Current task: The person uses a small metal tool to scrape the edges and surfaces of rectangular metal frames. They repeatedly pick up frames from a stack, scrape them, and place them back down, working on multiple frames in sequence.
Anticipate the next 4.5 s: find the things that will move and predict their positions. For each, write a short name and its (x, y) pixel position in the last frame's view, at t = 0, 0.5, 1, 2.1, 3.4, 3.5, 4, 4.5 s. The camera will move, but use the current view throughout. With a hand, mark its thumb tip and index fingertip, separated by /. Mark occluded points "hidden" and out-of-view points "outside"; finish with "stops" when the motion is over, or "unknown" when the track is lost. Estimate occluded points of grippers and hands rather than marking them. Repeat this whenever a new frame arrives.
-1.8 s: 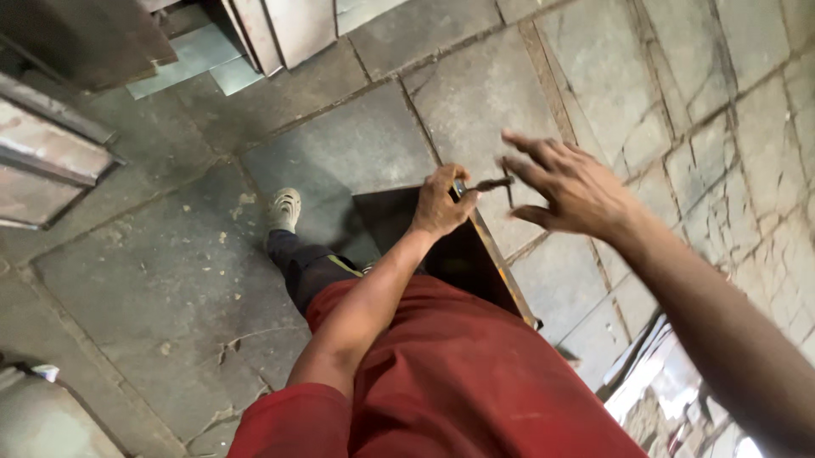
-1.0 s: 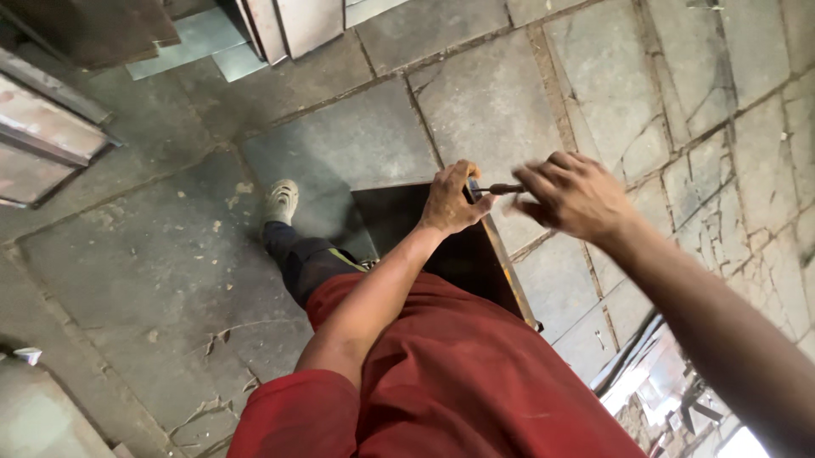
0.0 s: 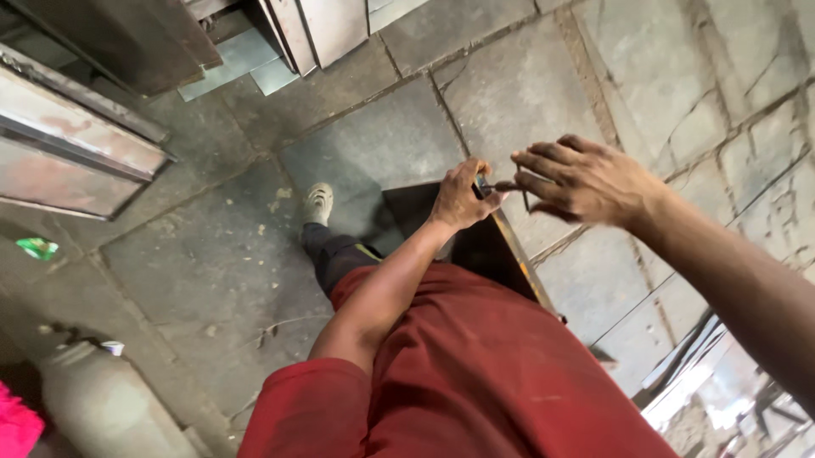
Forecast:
right hand: (535, 214)/(517, 173) (494, 196)/(496, 150) (490, 185)/(502, 160) (509, 218)/(508, 176) (500, 165)/(508, 155) (490, 150)/(497, 153) (510, 156)/(516, 168) (514, 171)/(523, 150)

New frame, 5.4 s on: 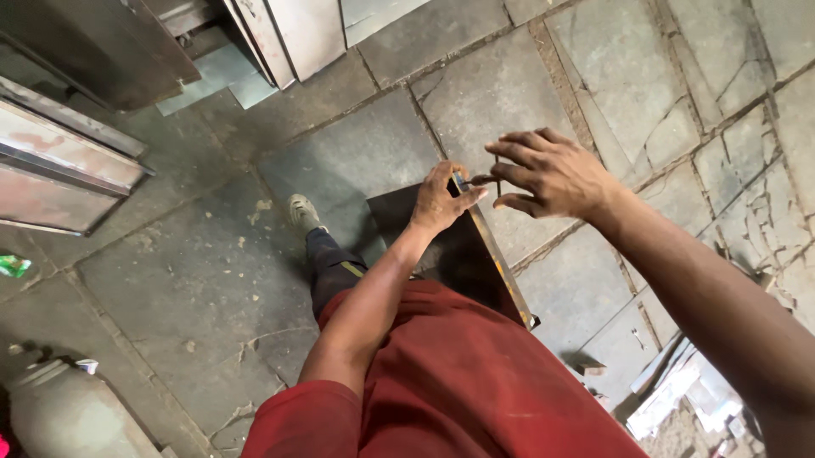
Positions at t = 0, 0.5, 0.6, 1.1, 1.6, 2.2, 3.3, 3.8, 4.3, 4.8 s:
T-handle metal tool: (484, 179) (482, 184) (479, 186) (488, 182) (480, 185) (479, 188) (451, 197) (313, 114) (45, 30) outside
dark brown metal door panel: (456, 254) (452, 255) (450, 252) (457, 253) (453, 253) (454, 253) (440, 249) (365, 175) (144, 61) (17, 26)
left hand: (490, 189)/(467, 170) (485, 197)/(463, 168) (479, 206)/(459, 167) (486, 200)/(467, 164) (472, 212)/(462, 191) (474, 215)/(462, 194) (463, 206)/(457, 184) (326, 118)/(318, 97) (59, 17)/(42, 16) outside
right hand: (487, 199)/(485, 157) (473, 153)/(485, 154) (470, 168)/(483, 145) (484, 176)/(502, 160) (477, 179)/(485, 151) (501, 209)/(493, 170) (461, 265)/(473, 256) (408, 177)/(405, 167) (209, 59)/(207, 59) (92, 46)/(90, 29)

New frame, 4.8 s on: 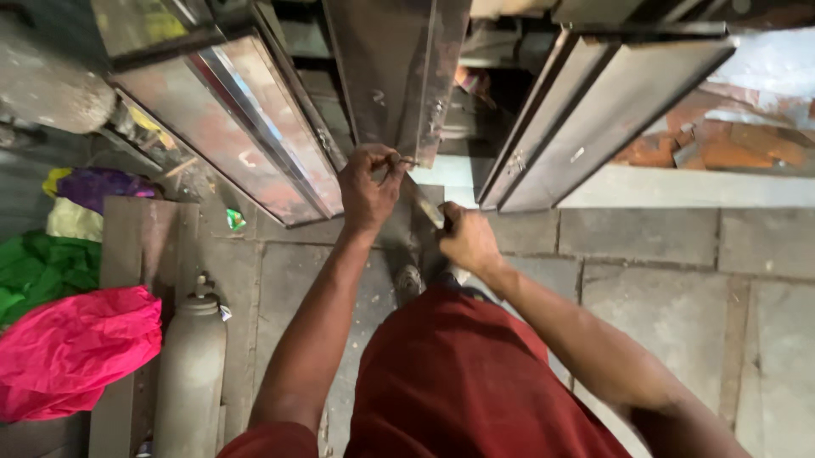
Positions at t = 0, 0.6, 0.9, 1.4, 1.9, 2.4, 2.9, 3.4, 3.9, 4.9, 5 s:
T-handle metal tool: (397, 162) (456, 107) (505, 100) (511, 121) (478, 59) (476, 43) (478, 30) (485, 22) (485, 20) (478, 5) (479, 0)
dark brown metal door panel: (418, 219) (439, 210) (428, 173) (391, 108) (377, 108) (374, 90) (380, 63) (387, 53) (385, 51) (376, 48) (375, 48)
left hand: (405, 159)/(390, 151) (466, 108)/(458, 101) (508, 107)/(513, 88) (519, 128)/(528, 119) (476, 88)/(471, 87) (478, 86)/(474, 72) (489, 72)/(486, 47) (489, 63)/(492, 39) (488, 57)/(489, 38) (470, 38)/(469, 17) (469, 47)/(470, 20)
right hand: (439, 231)/(443, 216) (445, 202)/(446, 191) (432, 156)/(432, 156) (471, 98)/(451, 86) (468, 81)/(479, 60) (468, 69)/(471, 48) (471, 60)/(478, 30) (476, 50)/(479, 15) (476, 43)/(478, 13) (461, 29)/(473, 21) (466, 27)/outside

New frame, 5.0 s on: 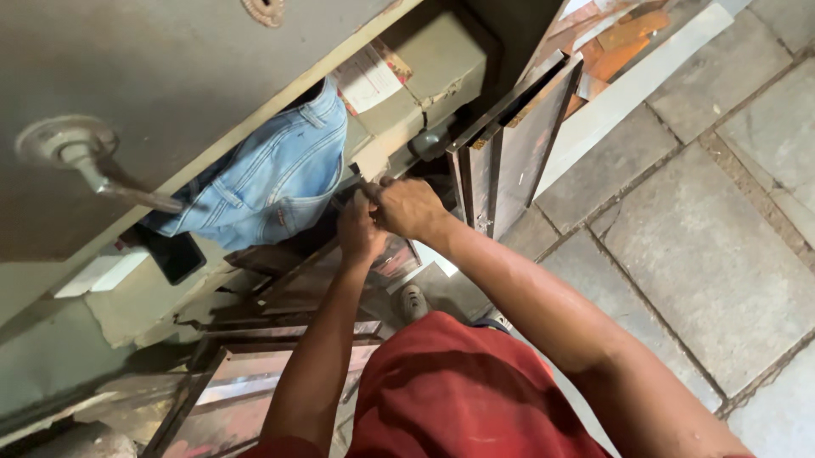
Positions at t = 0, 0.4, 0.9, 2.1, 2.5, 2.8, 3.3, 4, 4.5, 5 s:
T-handle metal tool: (372, 193) (372, 189) (374, 193) hidden hidden hidden hidden hidden hidden (520, 151)
dark brown metal door panel: (318, 277) (316, 272) (322, 272) (320, 272) (317, 272) (317, 272) (317, 269) (317, 268) (318, 266) (338, 255)
grey and rust-red metal door panel: (469, 178) (469, 178) (469, 178) (469, 178) (469, 178) (469, 178) (469, 178) (469, 178) (469, 178) (481, 191)
pale grey metal door panel: (520, 150) (520, 150) (520, 150) (520, 150) (520, 150) (520, 150) (520, 150) (520, 150) (520, 150) (533, 134)
left hand: (385, 211)/(370, 195) (380, 199)/(374, 196) (391, 203)/(385, 187) (376, 199)/(372, 185) (387, 200)/(375, 187) (389, 206)/(375, 188) (390, 206)/(385, 188) (386, 199)/(382, 188) (400, 214)/(391, 204) (472, 186)/(465, 182)
right hand: (379, 220)/(370, 190) (373, 205)/(362, 184) (380, 210)/(365, 194) (373, 205)/(367, 186) (370, 198)/(373, 173) (372, 204)/(363, 185) (374, 208)/(363, 191) (379, 209)/(375, 187) (373, 216)/(379, 187) (524, 159)/(514, 143)

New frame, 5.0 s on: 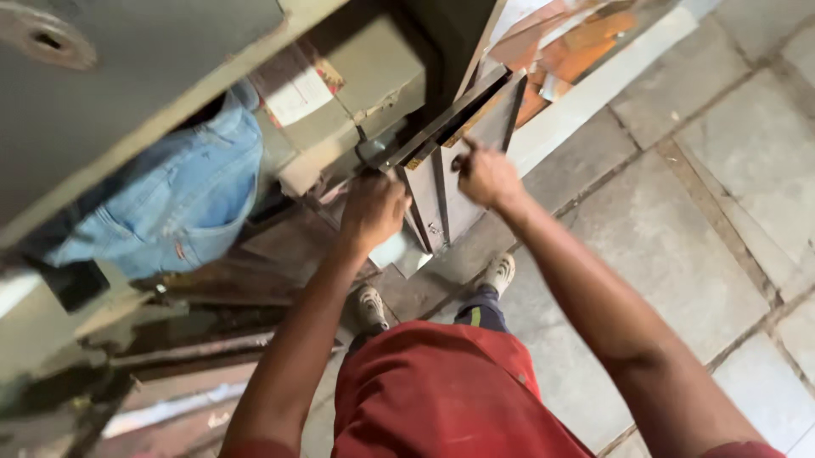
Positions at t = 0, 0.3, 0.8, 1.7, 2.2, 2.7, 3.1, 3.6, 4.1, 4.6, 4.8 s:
T-handle metal tool: (458, 163) (463, 159) hidden hidden (585, 256) (659, 384) (774, 432) outside outside outside outside
grey and rust-red metal door panel: (418, 204) (442, 187) (469, 179) (399, 332) (533, 274) (615, 288) (682, 331) (748, 413) (714, 406) (698, 405) (714, 432)
pale grey metal door panel: (476, 142) (481, 142) (516, 237) (453, 175) (434, 152) stops
left hand: (406, 199)/(400, 195) (430, 144)/(411, 130) (415, 191)/(411, 185) (354, 453)/(336, 456) (498, 347)/(494, 286) (604, 309)/(582, 256) (670, 341)/(649, 290) (730, 422)/(716, 388) outside outside/(642, 453) outside
right hand: (462, 172)/(453, 154) (473, 170)/(458, 170) (562, 270)/(538, 269) (451, 144)/(438, 148) (580, 259)/(576, 245) (658, 381)/(652, 369) (776, 435)/(765, 419) outside outside outside outside

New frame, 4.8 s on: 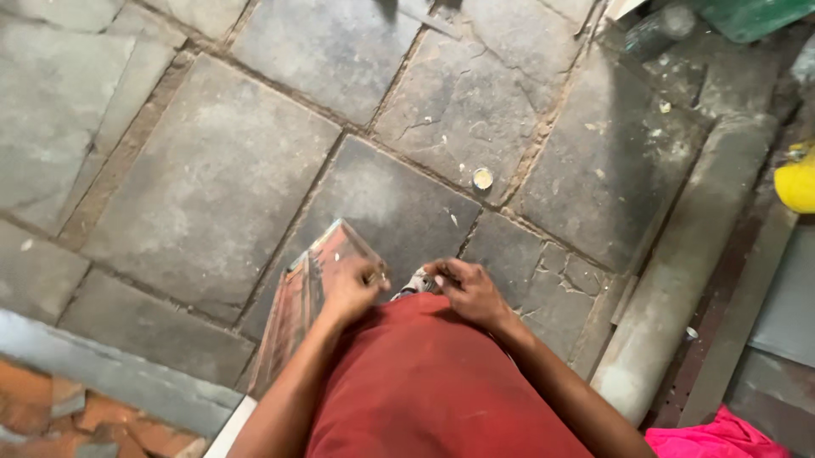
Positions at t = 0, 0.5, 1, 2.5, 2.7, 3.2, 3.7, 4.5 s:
T-handle metal tool: (439, 277) (439, 223) (432, 203) (460, 192) (459, 199) (463, 199) (459, 191) (465, 210)
grey and rust-red metal door panel: (309, 299) (340, 263) (348, 253) (348, 240) (343, 244) (342, 242) (342, 241) (338, 246)
left hand: (384, 281)/(386, 275) (421, 234)/(410, 228) (432, 201)/(418, 189) (450, 200)/(446, 196) (453, 206)/(451, 201) (452, 201)/(451, 197) (449, 196)/(449, 190) (451, 219)/(442, 216)
right hand: (438, 278)/(430, 270) (441, 227)/(430, 218) (435, 204)/(429, 194) (457, 203)/(461, 175) (452, 173)/(456, 172) (461, 173)/(468, 171) (460, 170)/(463, 171) (472, 196)/(482, 182)

